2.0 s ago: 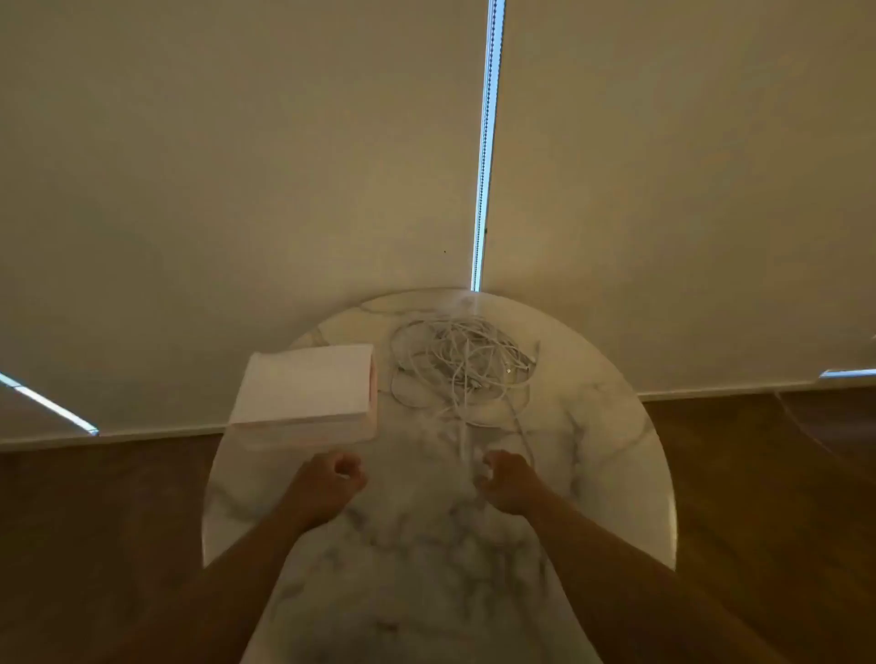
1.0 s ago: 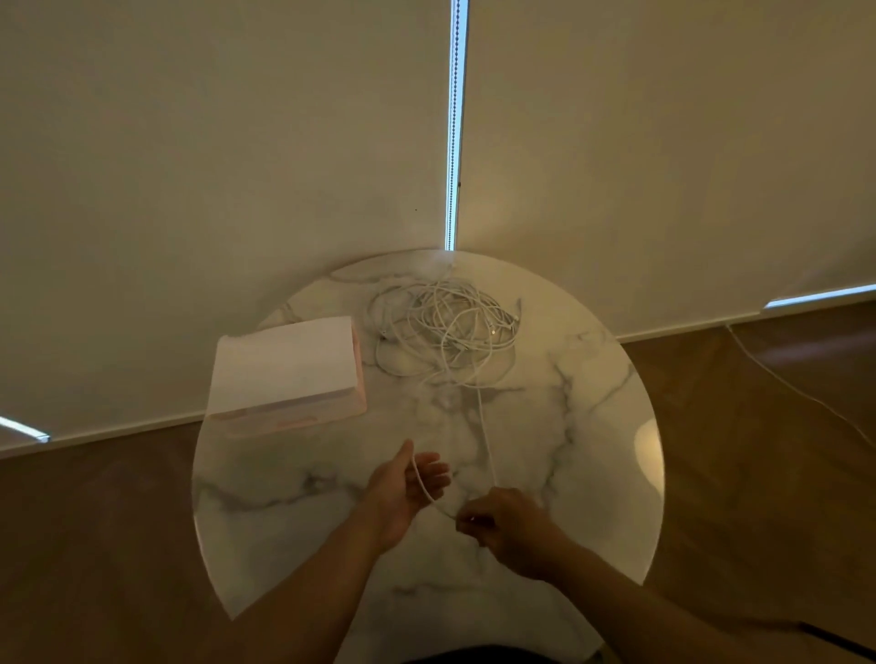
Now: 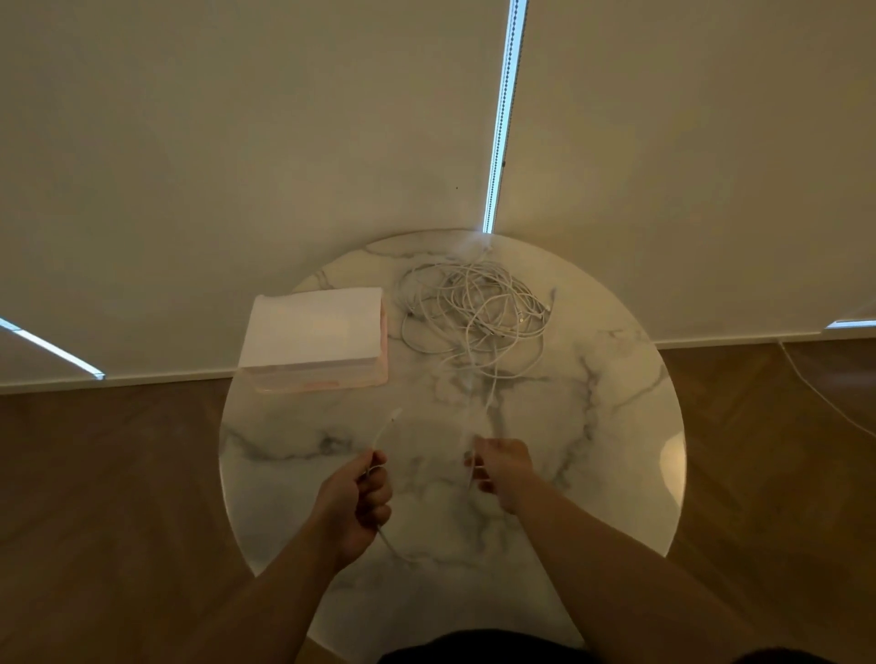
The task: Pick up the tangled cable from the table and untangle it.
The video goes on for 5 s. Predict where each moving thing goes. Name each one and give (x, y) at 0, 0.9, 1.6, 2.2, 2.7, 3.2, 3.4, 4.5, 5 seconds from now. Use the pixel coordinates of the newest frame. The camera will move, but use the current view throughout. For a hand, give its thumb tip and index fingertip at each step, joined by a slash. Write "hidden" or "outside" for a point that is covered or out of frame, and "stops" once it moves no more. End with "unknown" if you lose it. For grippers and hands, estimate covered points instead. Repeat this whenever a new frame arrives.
white charging cable: (472, 472) (471, 490) (430, 529) (443, 443) (465, 432) (472, 421) (477, 428) (495, 439) (497, 438)
tangled bundle of white cables: (482, 307) (482, 307) (482, 307) (482, 307) (473, 323) (479, 328) (479, 332) (479, 339) (475, 339)
left hand: (371, 452)/(384, 463) (390, 425)/(398, 431) (413, 419)/(424, 432) (418, 439)/(424, 462) (432, 423)/(438, 445) (430, 421)/(436, 441) (426, 419)/(433, 439) (424, 426)/(433, 447) (425, 431)/(435, 452)
right hand: (473, 439)/(469, 455) (465, 500)/(465, 518) (476, 474)/(462, 477) (474, 394)/(463, 392) (499, 366)/(484, 370) (519, 342)/(501, 345) (515, 365)/(500, 373) (541, 359)/(525, 366) (556, 336)/(539, 333)

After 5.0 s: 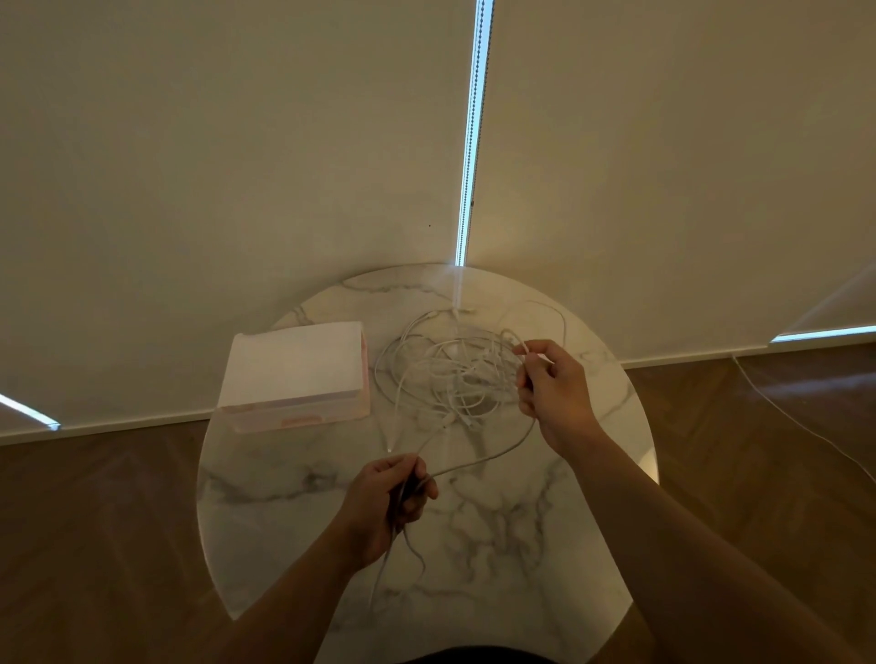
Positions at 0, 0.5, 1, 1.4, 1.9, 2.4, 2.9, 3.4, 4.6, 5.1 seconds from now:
white charging cable: (482, 461) (487, 473) (488, 500) (477, 605) (478, 607) (478, 609) (462, 611) (469, 536) (439, 531) (457, 566)
tangled bundle of white cables: (456, 367) (457, 375) (462, 377) (469, 383) stops
left hand: (412, 459)/(423, 479) (415, 462)/(424, 484) (403, 464)/(418, 484) (380, 449)/(396, 465) (381, 452)/(398, 467) (392, 441)/(411, 443) (335, 398)/(351, 401) (250, 400)/(269, 413) (250, 427)/(268, 437) (308, 446)/(318, 463)
right hand: (530, 361)/(514, 359) (535, 376)/(520, 381) (558, 450)/(545, 454) (600, 530)/(609, 537) (549, 465)/(540, 475) (560, 489)/(567, 473) (377, 520)/(386, 552) (509, 551)/(519, 575) (507, 562)/(520, 588) (588, 629)/(583, 583)

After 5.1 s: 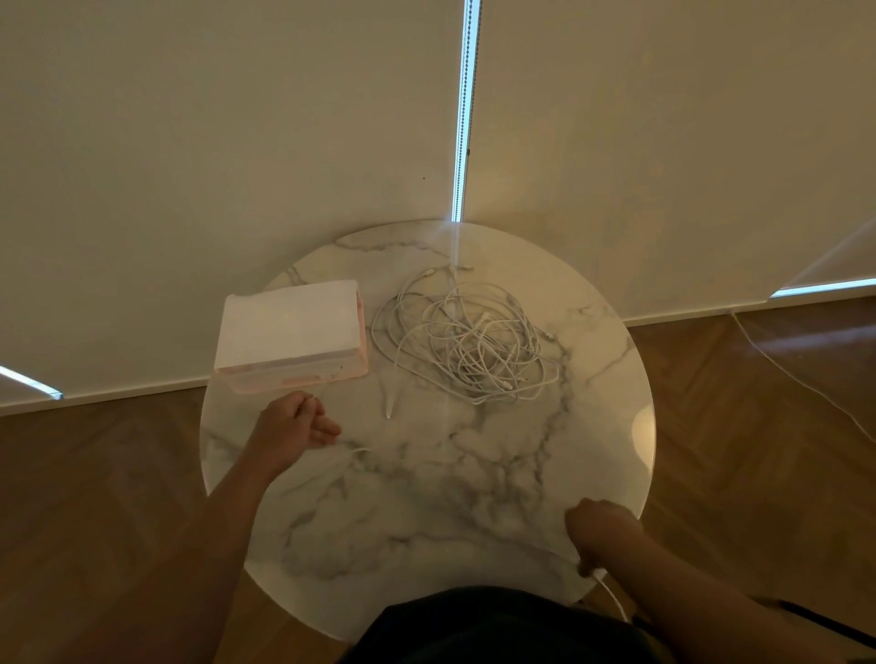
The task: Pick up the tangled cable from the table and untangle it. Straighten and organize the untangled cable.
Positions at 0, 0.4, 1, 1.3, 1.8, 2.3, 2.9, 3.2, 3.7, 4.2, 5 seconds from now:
white charging cable: (458, 513) (410, 464) (443, 465) (437, 472) (447, 505) (430, 506) (433, 501) (438, 505) (441, 507) (444, 506) (458, 477)
white charging cable: (394, 375) (394, 375) (394, 375) (394, 375) (394, 375) (394, 375) (411, 325) (429, 348) (436, 389) (436, 424) (435, 414)
left hand: (307, 403)/(318, 419) (327, 378)/(340, 398) (310, 378)/(328, 371) (300, 387)/(311, 380) (306, 398)/(322, 388) (313, 418)/(329, 418) (317, 416)/(332, 412) (343, 398)/(361, 398) (376, 387)/(400, 387) (351, 377)/(367, 381) (302, 369)/(303, 369)
right hand: (584, 567)/(580, 526) (459, 502)/(463, 483) (529, 515)/(519, 484) (493, 494)/(488, 479) (470, 453)/(472, 438) (408, 403)/(385, 384) (391, 349)/(393, 351) (418, 366)/(414, 374) (407, 405)/(406, 414) (413, 422)/(417, 429) (438, 414)/(442, 418)

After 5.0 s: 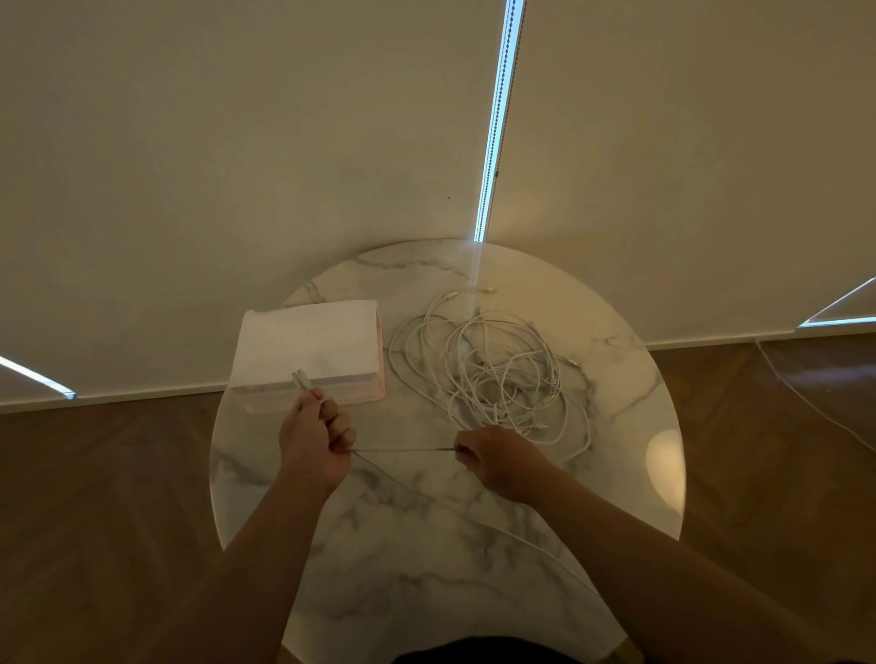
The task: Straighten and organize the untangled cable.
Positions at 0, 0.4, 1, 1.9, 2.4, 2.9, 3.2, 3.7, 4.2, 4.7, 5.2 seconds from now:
white charging cable: (479, 523) (478, 550) (480, 565) (494, 567) (512, 571) (514, 549) (517, 551) (517, 546) (519, 545) stops
white charging cable: (454, 449) (465, 433) (461, 465) (467, 431) (483, 392) (498, 421) (493, 367) (525, 387) (548, 393) (570, 399) (586, 397)
tangled bundle of white cables: (491, 374) (491, 374) (491, 374) (491, 374) (463, 352) (468, 362) (467, 329) (472, 352) (477, 361) (481, 361) (472, 362)
left hand: (319, 397)/(321, 399) (327, 398)/(340, 405) (417, 438)/(430, 458) (438, 443)/(448, 468) (438, 419)/(445, 444) (449, 446)/(446, 477) (442, 435)/(441, 463) (455, 447)/(455, 477) stops
right hand: (458, 450)/(462, 455) (478, 432)/(476, 431) (459, 430)/(457, 431) (465, 413)/(463, 417) (496, 309)/(484, 325) (510, 370)/(503, 374) (501, 269)/(484, 281) (519, 318)/(507, 320) (519, 319)/(504, 324) (528, 320)/(516, 334) (532, 316)/(521, 331)

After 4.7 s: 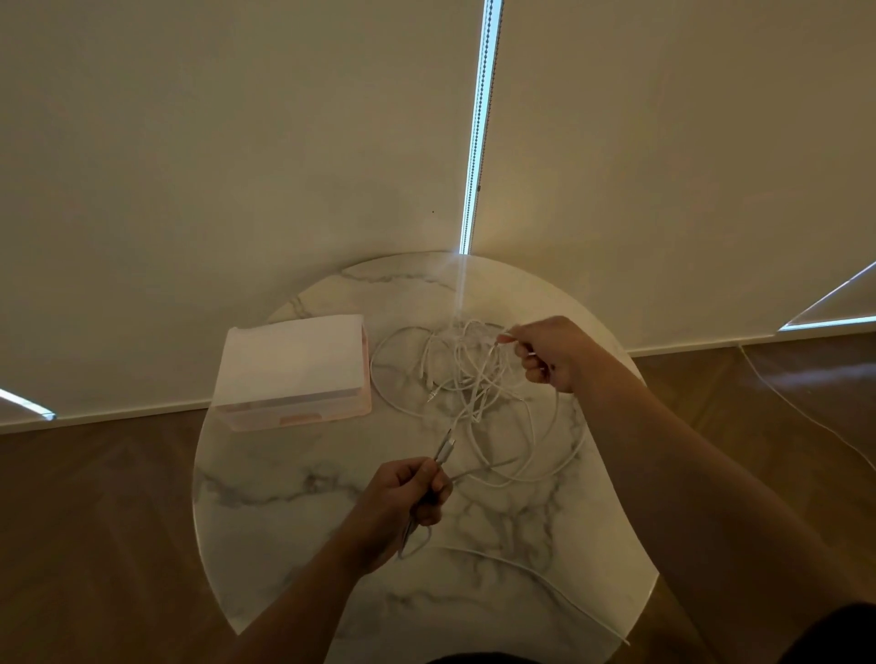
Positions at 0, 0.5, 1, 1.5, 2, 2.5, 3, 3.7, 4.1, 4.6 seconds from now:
white charging cable: (506, 561) (509, 564) (507, 564) (508, 565) (509, 566) (508, 567) (509, 565) (510, 568) (509, 574) (509, 600)
white charging cable: (553, 411) (568, 408) (564, 400) (566, 393) (567, 399) (545, 411) (540, 397) (538, 408) (578, 422) (576, 520)
left hand: (437, 459)/(437, 491) (437, 463)/(439, 495) (435, 463)/(437, 495) (439, 462)/(439, 494) (437, 463)/(437, 495) (437, 466)/(437, 499) (435, 467)/(437, 498) (435, 464)/(435, 496) (420, 468)/(423, 498) (403, 469)/(408, 499)
right hand: (511, 333)/(499, 346) (514, 329)/(504, 344) (511, 298)/(496, 312) (517, 279)/(500, 287) (510, 301)/(495, 302) (501, 319)/(491, 321) (522, 268)/(510, 276) (532, 281)/(512, 288) (586, 363)/(568, 363) (631, 474)/(657, 468)

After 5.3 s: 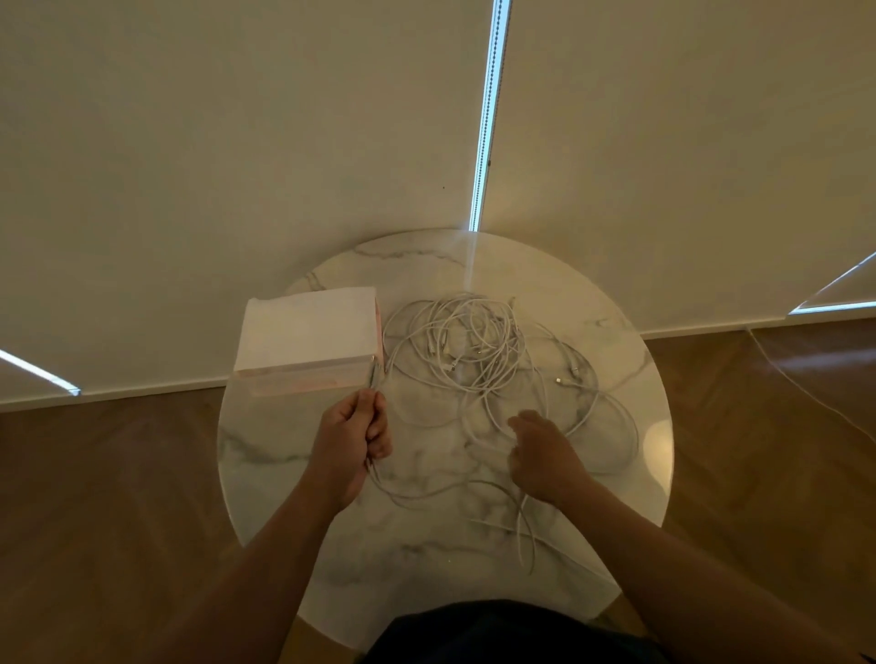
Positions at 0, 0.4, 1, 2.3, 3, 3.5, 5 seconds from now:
white charging cable: (506, 528) (470, 515) (458, 506) (464, 528) (475, 552) (456, 514) (438, 488)
white charging cable: (589, 472) (566, 474) (531, 533) (464, 491) (475, 498) (458, 425) (438, 484)
left hand: (369, 391)/(382, 412) (353, 372)/(374, 390) (302, 360)/(319, 373) (249, 374)/(270, 387) (319, 380)/(333, 403) (318, 359)/(333, 381) (290, 374)/(305, 382)
right hand: (513, 453)/(511, 431) (398, 459)/(401, 474) (430, 460)/(442, 488) (497, 507)/(503, 527) (595, 577)/(613, 600) (513, 500)/(514, 478) (484, 517)/(492, 515)

